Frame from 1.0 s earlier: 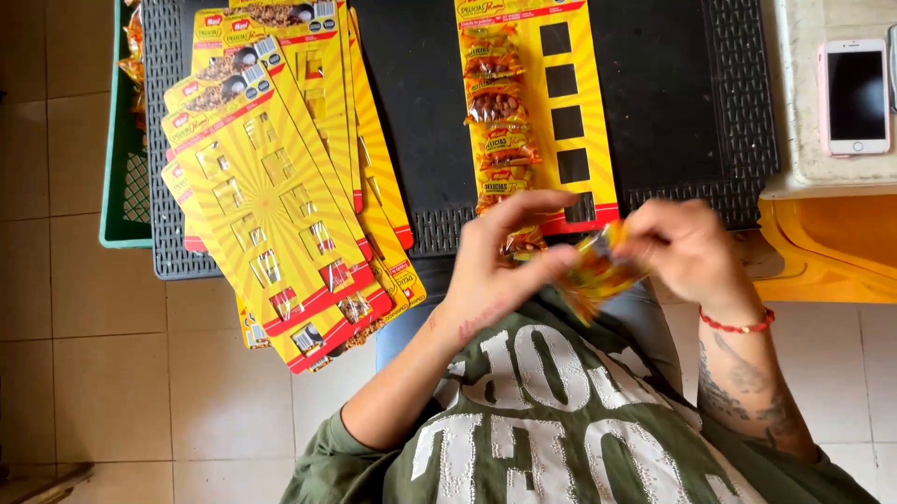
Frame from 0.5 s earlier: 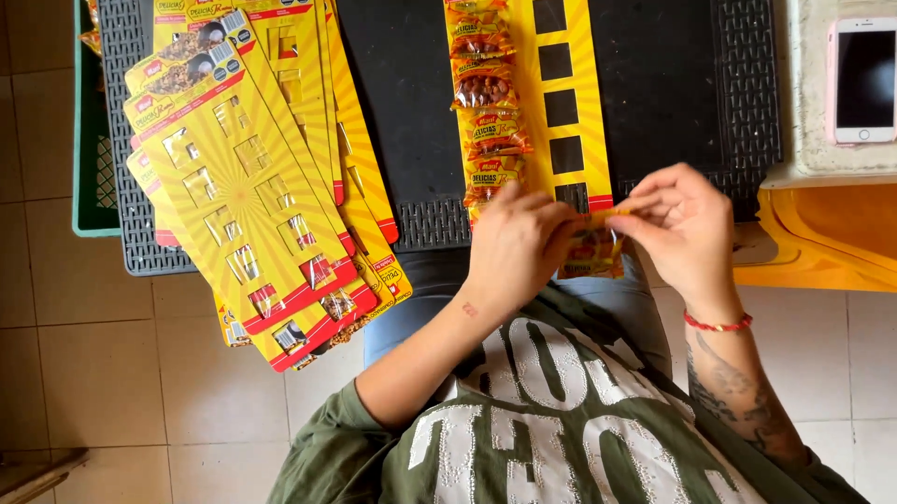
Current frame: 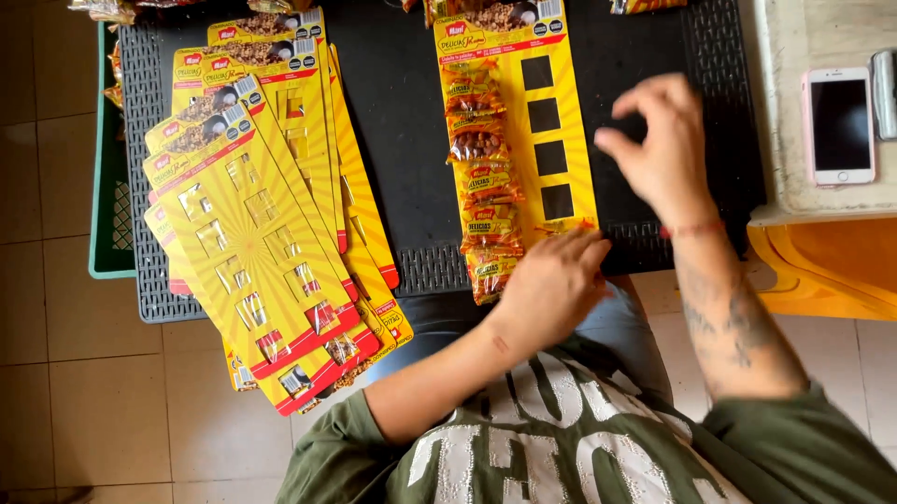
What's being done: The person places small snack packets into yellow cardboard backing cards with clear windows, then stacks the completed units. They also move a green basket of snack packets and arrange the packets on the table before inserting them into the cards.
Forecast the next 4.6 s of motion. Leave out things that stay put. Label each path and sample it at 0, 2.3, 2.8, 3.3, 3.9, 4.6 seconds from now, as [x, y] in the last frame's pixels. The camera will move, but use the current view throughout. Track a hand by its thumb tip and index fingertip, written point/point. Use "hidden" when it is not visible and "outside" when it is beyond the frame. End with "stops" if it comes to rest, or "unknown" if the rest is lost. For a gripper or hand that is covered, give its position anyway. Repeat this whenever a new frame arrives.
orange snack packet: hidden [555, 193] [566, 218] stops
orange snack packet: hidden hidden [619, 169] [611, 196] [564, 172] [551, 155]
left hand: [597, 286]/[599, 240] [618, 271]/[619, 214] [615, 181]/[607, 165] [576, 197]/[576, 203] [550, 148]/[549, 152] [423, 7]/outside

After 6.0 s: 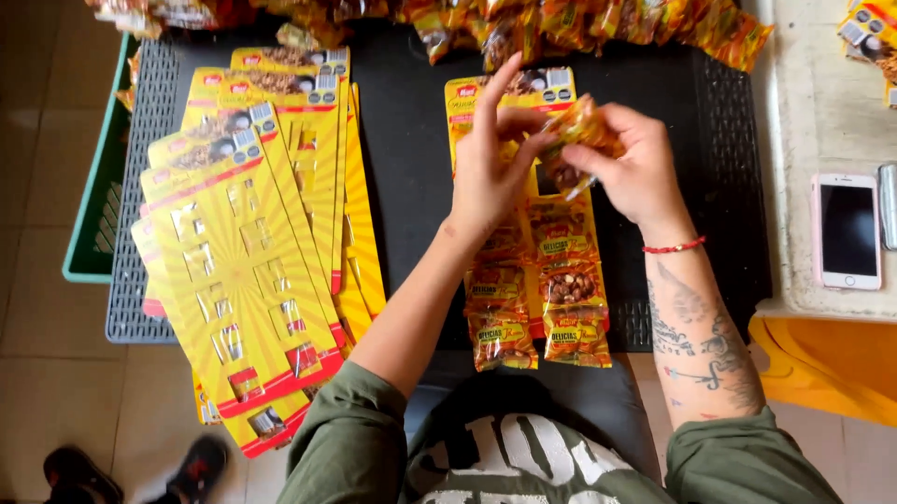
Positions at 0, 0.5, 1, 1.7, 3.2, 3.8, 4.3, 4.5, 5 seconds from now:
yellow backing card: [524, 200] [524, 200] [524, 200] [524, 200] [530, 201] [524, 180] [611, 212] [641, 203] [720, 181]
orange snack packet: [576, 339] [576, 339] [576, 339] [576, 339] [576, 339] [567, 332] [657, 346] [678, 331] [730, 349]
orange snack packet: [572, 286] [572, 286] [572, 286] [572, 286] [572, 286] [565, 278] [663, 270] [685, 271] [747, 282]
orange snack packet: [562, 232] [562, 232] [562, 232] [562, 232] [562, 232] [555, 232] [644, 212] [679, 221] [745, 241]
orange snack packet: [575, 143] [567, 193] [556, 190] [556, 195] [556, 195] [555, 180] [649, 144] [683, 176] [756, 199]
orange snack packet: hidden hidden hidden [513, 51] [548, 145] [552, 119] [659, 94] [685, 125] [782, 124]
orange snack packet: hidden hidden hidden hidden [509, 61] [520, 49] [563, 91] [559, 101] [559, 101]
left hand: [549, 133]/[513, 60] [530, 164]/[568, 121] [496, 115]/[497, 87] [522, 63]/[502, 66] [466, 98]/[443, 76] [450, 79]/[449, 83] [443, 71]/[478, 50] [454, 72]/[481, 58] [456, 76]/[473, 59]
right hand: [560, 153]/[566, 131] [578, 169]/[573, 168] [524, 184]/[525, 174] [580, 117]/[583, 118] [571, 99]/[558, 114] [567, 260]/[583, 194] [669, 253]/[707, 154] [714, 233]/[711, 187] [779, 239]/[797, 207]

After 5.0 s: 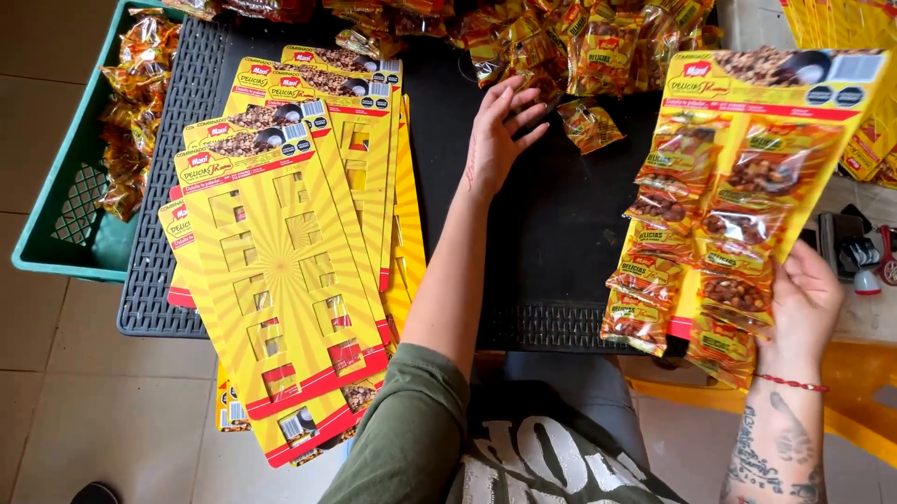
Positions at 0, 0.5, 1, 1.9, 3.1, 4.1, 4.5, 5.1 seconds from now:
yellow backing card: [726, 203] outside outside outside stops
yellow backing card: [278, 266] [278, 266] [278, 266] [299, 248] hidden [518, 239] [587, 214] [587, 214]
orange snack packet: [590, 126] [590, 126] [590, 126] [590, 126] [590, 126] [601, 153] [679, 239] [631, 346]
left hand: [511, 90]/[523, 78] [526, 118]/[523, 91] [532, 106]/[536, 86] [251, 130]/[260, 123] [274, 222]/[285, 132] [548, 299]/[526, 249] [601, 310]/[586, 243] [629, 359]/[607, 342]
right hand: [766, 255]/[779, 230] outside outside [361, 173]/[360, 141] unknown

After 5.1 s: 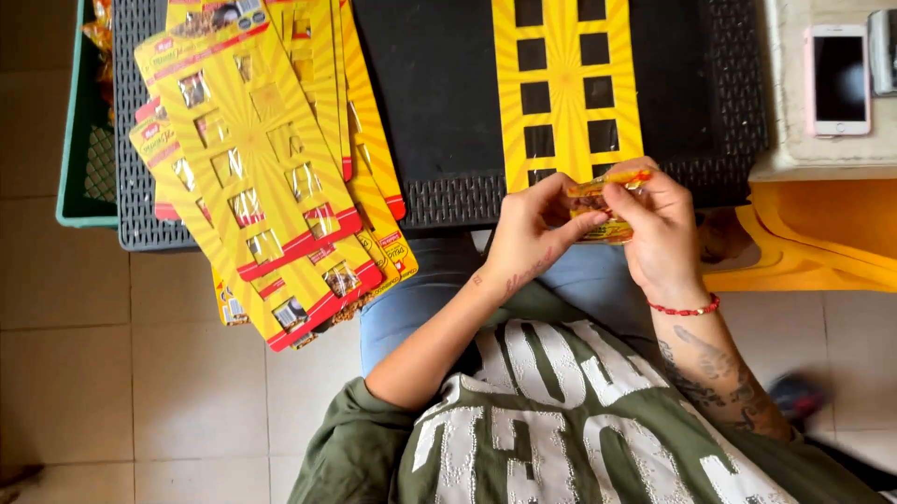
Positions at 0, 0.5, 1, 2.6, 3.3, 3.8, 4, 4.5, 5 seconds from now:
orange snack packet: [603, 207] [549, 200] [539, 174] hidden [558, 133] stops
orange snack packet: hidden hidden hidden hidden hidden outside outside [534, 166] [533, 140]
left hand: [603, 223]/[581, 210] [530, 174]/[520, 176] [476, 15]/outside [353, 221]/[356, 224] [384, 345]/[373, 326] outside outside [525, 136]/[523, 142] [510, 105]/[497, 99]
right hand: [610, 181]/[610, 183] [562, 169]/[568, 166] [513, 199]/[510, 178] [580, 191]/[573, 198] [635, 285]/[637, 281] [603, 227]/[597, 199] [610, 247]/[604, 221] [550, 150]/[555, 120] [539, 112]/[539, 96]

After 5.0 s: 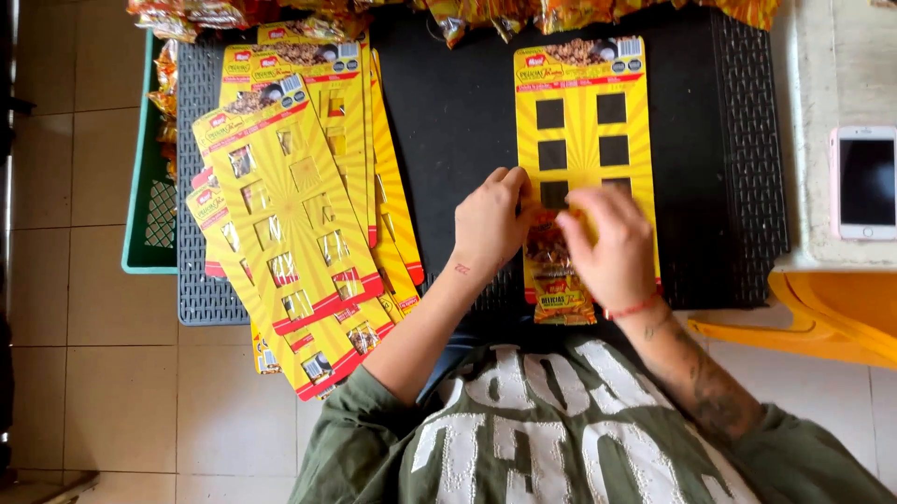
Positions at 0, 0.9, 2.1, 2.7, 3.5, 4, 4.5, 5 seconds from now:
orange snack packet: hidden [568, 216] [550, 211] stops
orange snack packet: hidden hidden [456, 10] [542, 142] [561, 205] [542, 164] [550, 165] [550, 165]
orange snack packet: hidden hidden hidden outside outside outside [458, 3] [564, 181]
left hand: [533, 199]/[521, 194] [563, 222]/[553, 210] [503, 91]/[486, 46] [539, 137]/[530, 135] [562, 198]/[558, 193] [519, 115]/[509, 104] [446, 46]/[448, 22] [552, 197]/[528, 147]
right hand: [559, 215]/[560, 202] [568, 243]/[581, 201] [530, 222]/[521, 211] [544, 174]/[556, 147] [584, 198]/[603, 155] [551, 140]/[556, 128] [546, 179]/[554, 157] [548, 178]/[545, 184]

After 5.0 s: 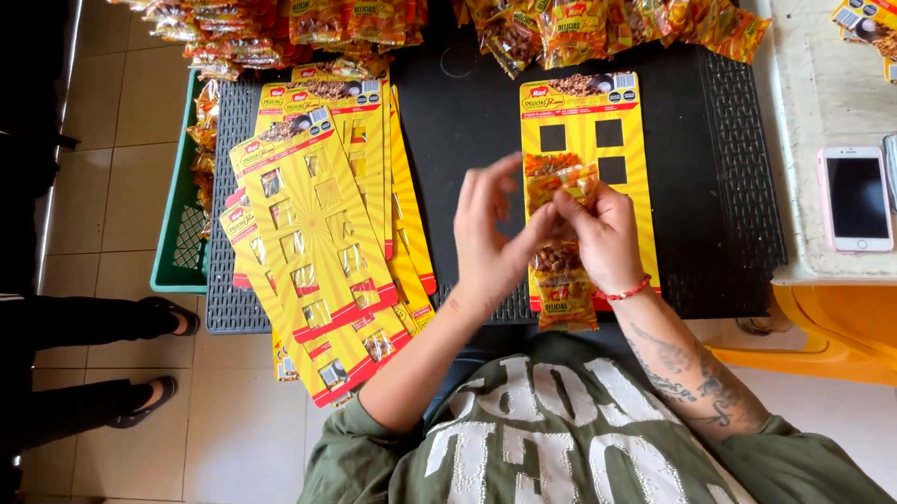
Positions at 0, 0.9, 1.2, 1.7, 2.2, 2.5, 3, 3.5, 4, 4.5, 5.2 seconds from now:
orange snack packet: [563, 189] [554, 136] [547, 147] [533, 134] stops
orange snack packet: hidden [507, 48] [519, 43] [584, 167] [593, 319] [625, 341] [621, 295] [591, 292] stops
orange snack packet: hidden hidden hidden hidden hidden hidden hidden hidden [566, 26] [608, 234] [582, 245]
left hand: [553, 207]/[531, 162] [538, 117]/[532, 117] [523, 77]/[512, 34] [565, 212]/[562, 190] [616, 348]/[597, 297] [618, 321]/[615, 322] [611, 261]/[610, 249] [568, 259]/[580, 224] [590, 261]/[581, 220] [550, 229]/[553, 213] [526, 236]/[522, 214]
right hand: [550, 191]/[548, 197] [572, 126]/[580, 116] [527, 182]/[528, 151] [581, 195]/[576, 180] [605, 313]/[615, 307] [640, 326]/[672, 299] [621, 284]/[627, 278] [593, 229]/[594, 223] [570, 29]/[578, 10] [612, 234]/[608, 219] [562, 273]/[577, 218]

